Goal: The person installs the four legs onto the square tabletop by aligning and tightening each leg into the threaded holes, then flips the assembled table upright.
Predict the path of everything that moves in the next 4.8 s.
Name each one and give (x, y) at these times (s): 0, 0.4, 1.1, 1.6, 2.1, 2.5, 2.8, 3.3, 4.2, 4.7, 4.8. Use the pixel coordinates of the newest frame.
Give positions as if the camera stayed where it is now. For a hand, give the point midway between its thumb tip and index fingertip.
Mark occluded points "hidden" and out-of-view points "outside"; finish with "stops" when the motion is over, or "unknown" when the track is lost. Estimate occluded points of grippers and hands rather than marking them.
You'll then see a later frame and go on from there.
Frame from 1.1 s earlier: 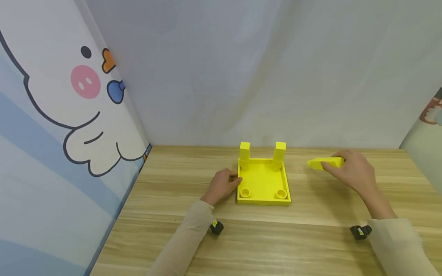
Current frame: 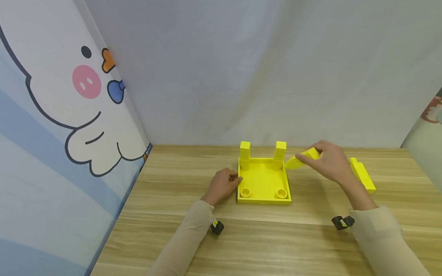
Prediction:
yellow square table leg: (302, 159) (291, 160) (268, 168) (256, 177) (252, 179) (249, 178) stops
right hand: (294, 157) (283, 156) (260, 165) (250, 171) (246, 175) (241, 174) (238, 173) (239, 173) (266, 170) (276, 167) (277, 166)

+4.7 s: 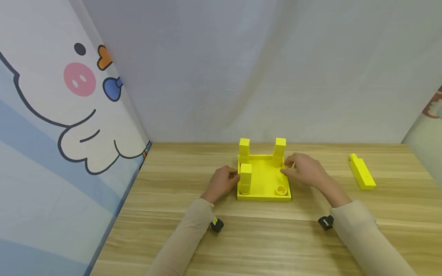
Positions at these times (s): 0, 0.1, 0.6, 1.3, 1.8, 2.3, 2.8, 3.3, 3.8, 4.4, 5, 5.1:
left hand: (234, 176) (234, 176) (235, 176) (235, 171) (233, 163) (235, 161) (241, 166) (244, 168) (246, 168) (246, 168) (243, 165) (243, 165)

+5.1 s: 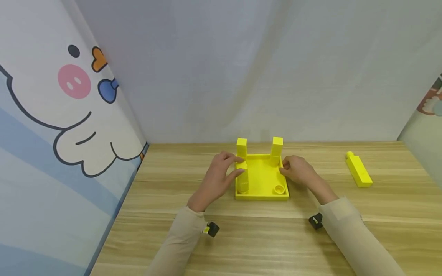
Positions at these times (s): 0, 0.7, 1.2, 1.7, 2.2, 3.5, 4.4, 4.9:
left hand: (240, 165) (240, 166) (240, 167) (242, 169) (242, 166) (240, 171) (238, 174) (236, 174)

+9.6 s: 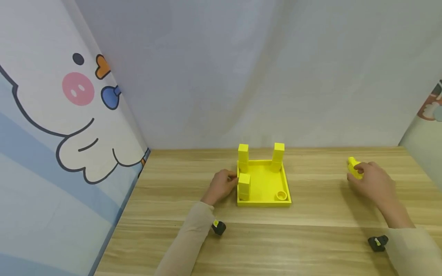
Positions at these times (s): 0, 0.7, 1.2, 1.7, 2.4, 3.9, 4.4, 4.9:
yellow square table leg: (360, 172) (361, 175) (356, 165) (340, 158) (323, 155) (294, 165) (285, 177) (283, 186)
right hand: (342, 170) (355, 184) (351, 170) (337, 163) (321, 158) (289, 164) (283, 174) (278, 181)

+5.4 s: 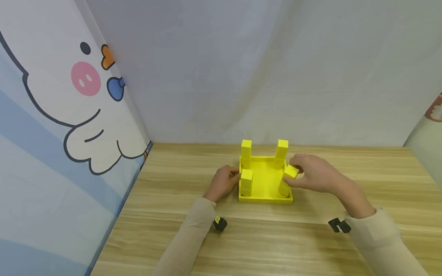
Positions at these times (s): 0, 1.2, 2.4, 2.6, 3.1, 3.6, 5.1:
right hand: (285, 176) (285, 173) (281, 171) (279, 167) (283, 174) (282, 170) (285, 175)

